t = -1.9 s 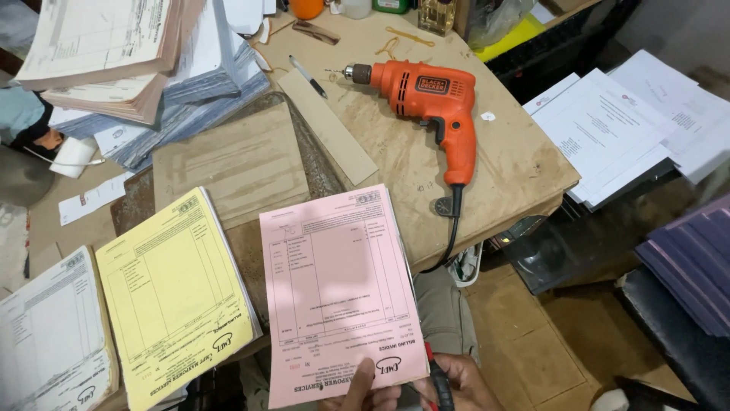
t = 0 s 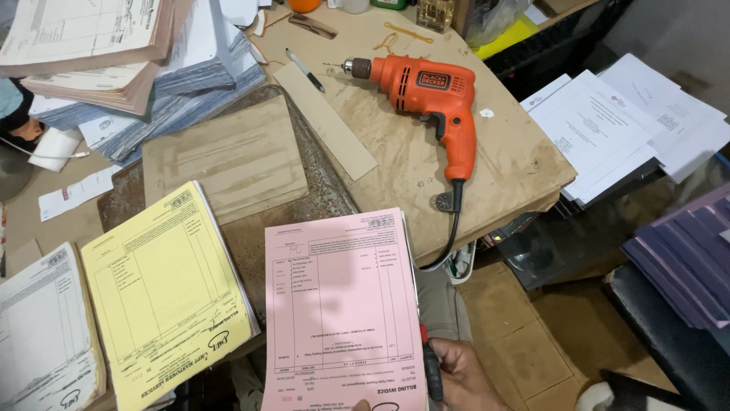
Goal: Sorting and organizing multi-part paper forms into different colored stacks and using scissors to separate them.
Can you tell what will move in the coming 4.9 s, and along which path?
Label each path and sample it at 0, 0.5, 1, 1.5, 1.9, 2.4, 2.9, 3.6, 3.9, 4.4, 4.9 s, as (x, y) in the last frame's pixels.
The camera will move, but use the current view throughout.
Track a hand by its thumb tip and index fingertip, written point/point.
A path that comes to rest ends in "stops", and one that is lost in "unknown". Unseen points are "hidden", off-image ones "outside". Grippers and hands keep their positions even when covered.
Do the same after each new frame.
red and black scissors: (427, 346) (425, 334) (466, 212) (378, 143) (384, 150) stops
pink-topped stack of forms: hidden hidden (340, 322) (351, 328) (359, 370) (359, 291) (327, 249) (322, 249) (321, 249) (311, 249) (290, 258)
right hand: (412, 367)/(401, 353) (412, 354)/(419, 367) (459, 259)/(473, 266) (397, 163)/(422, 152) (392, 246)/(410, 255) (422, 289)/(413, 257) (359, 301)/(362, 290) (400, 280)/(418, 249) (405, 266)/(413, 256) (270, 401)/(281, 381) outside

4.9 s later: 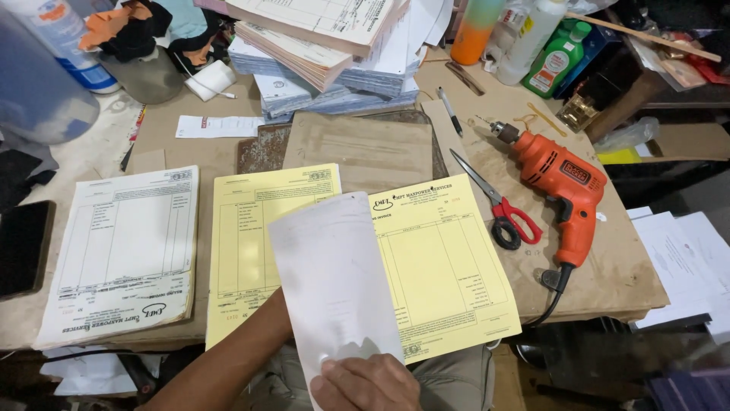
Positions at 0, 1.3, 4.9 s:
left hand: (364, 298)/(362, 255) (385, 311)/(367, 250) (66, 306)/(56, 296)
right hand: (316, 391)/(314, 381) (526, 343)/(502, 375) unknown

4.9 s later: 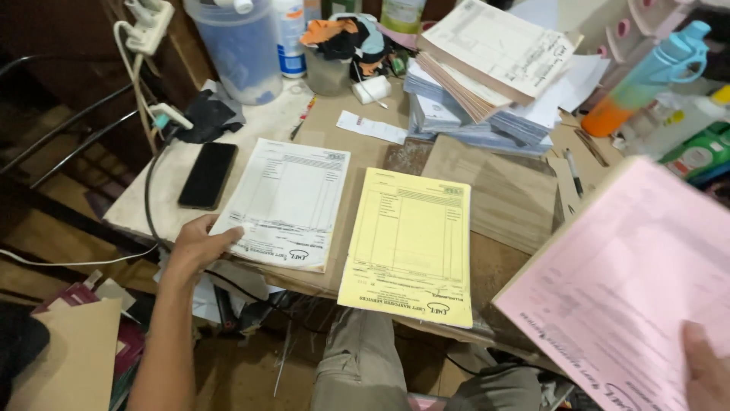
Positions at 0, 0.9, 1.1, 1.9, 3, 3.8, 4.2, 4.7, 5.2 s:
pink-topped stack of forms: hidden (594, 343) (588, 390) hidden hidden hidden hidden hidden hidden
white-topped stack of forms: (285, 203) (498, 186) (641, 281) (635, 375) (663, 268) (662, 290) (657, 288) (666, 284) (413, 219)
left hand: (239, 231)/(227, 221) (405, 224)/(403, 199) (530, 293)/(527, 263) (583, 354)/(541, 289) (617, 242)/(601, 216) (668, 184)/(681, 210) (636, 245)/(622, 210) (596, 237)/(594, 224) (362, 208)/(364, 193)

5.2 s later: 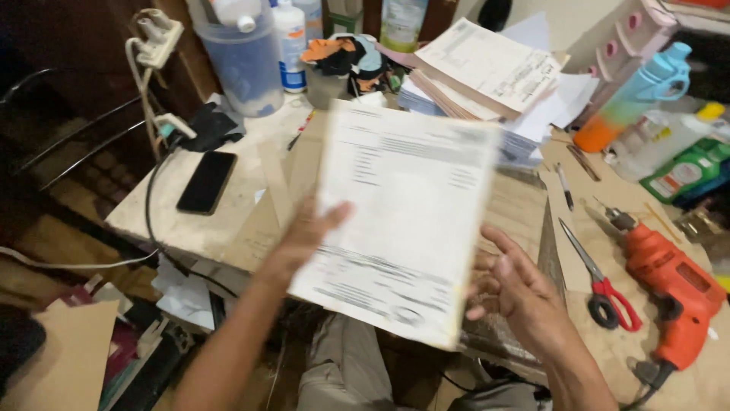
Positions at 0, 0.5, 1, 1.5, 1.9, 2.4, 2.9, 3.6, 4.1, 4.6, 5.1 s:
white-topped stack of forms: (399, 219) (268, 191) (274, 196) stops
yellow-topped stack of forms: (399, 251) (399, 251) (399, 251) (399, 251) (399, 251) (403, 249) (404, 247) (407, 248) (413, 246) (531, 344) (533, 208)
left hand: (349, 207)/(353, 193) (242, 182)/(242, 170) (319, 234)/(318, 207) (392, 336)/(409, 310) (412, 336)/(415, 308) (411, 330)/(412, 305) (413, 320)/(411, 306) (418, 331)/(416, 292) (419, 308)/(416, 280) (492, 273)/(486, 215) (515, 171)/(521, 175)
right hand: (504, 260)/(487, 229) (547, 342)/(542, 331) (538, 356)/(530, 343) (568, 386)/(553, 367) (512, 393)/(497, 372) (491, 392)/(478, 370) (477, 384)/(465, 366) (465, 281)/(457, 287) (464, 284)/(462, 283) (604, 373)/(587, 364) (628, 299)/(631, 275)

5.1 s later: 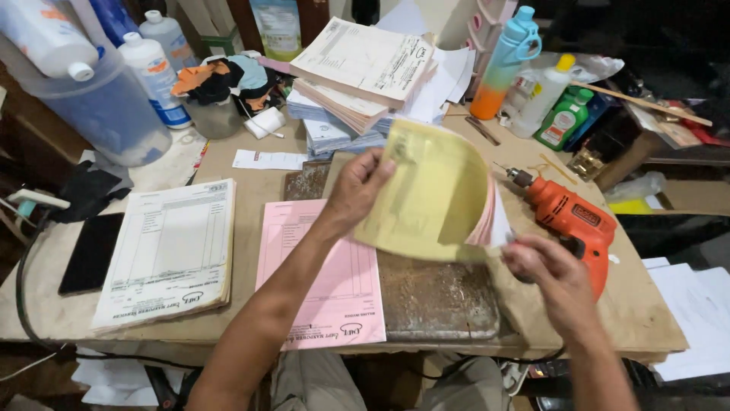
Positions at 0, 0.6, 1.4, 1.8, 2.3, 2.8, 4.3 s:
red and black scissors: (523, 242) (523, 242) (523, 242) (523, 242) (523, 242) (523, 242) outside
yellow-topped stack of forms: (431, 192) (370, 117) (392, 137) (403, 146) (449, 159) (457, 290) (471, 292)
left hand: (390, 166)/(399, 167) (345, 89)/(357, 99) (337, 129)/(336, 116) (352, 125)/(331, 121) (380, 122)/(379, 116) (464, 227)/(465, 232) (520, 395)/(515, 388)
right hand: (524, 256)/(524, 232) (420, 150)/(451, 129) (437, 144)/(440, 140) (430, 153)/(438, 143) (467, 191)/(469, 182) unknown

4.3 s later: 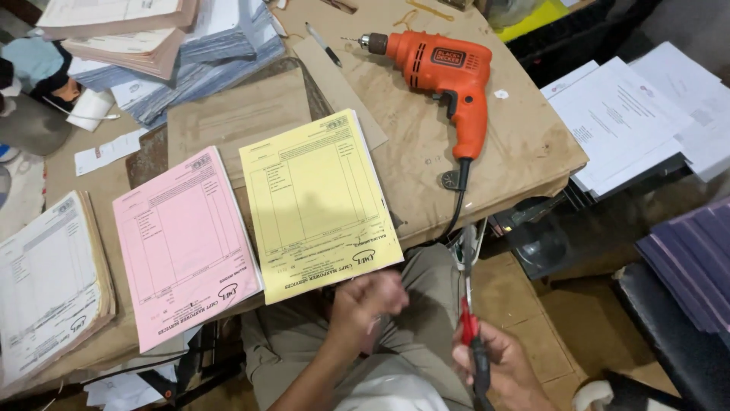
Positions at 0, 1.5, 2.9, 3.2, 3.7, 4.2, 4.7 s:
red and black scissors: (469, 317) (389, 162) stops
yellow-topped stack of forms: (319, 205) (303, 199) (298, 199) (300, 201) (294, 194) (286, 191) (352, 171)
left hand: (390, 286)/(395, 279) (326, 279)/(324, 268) (282, 238)/(290, 238) (278, 238)/(284, 239) (286, 241)/(289, 245) (291, 253)/(302, 257) (211, 192)/(178, 134)
right hand: (453, 355)/(453, 345) (418, 249)/(408, 244) (370, 251)/(368, 258) (387, 246)/(384, 259) (374, 217)/(377, 228) (315, 241)/(321, 220) (379, 203)/(384, 189)

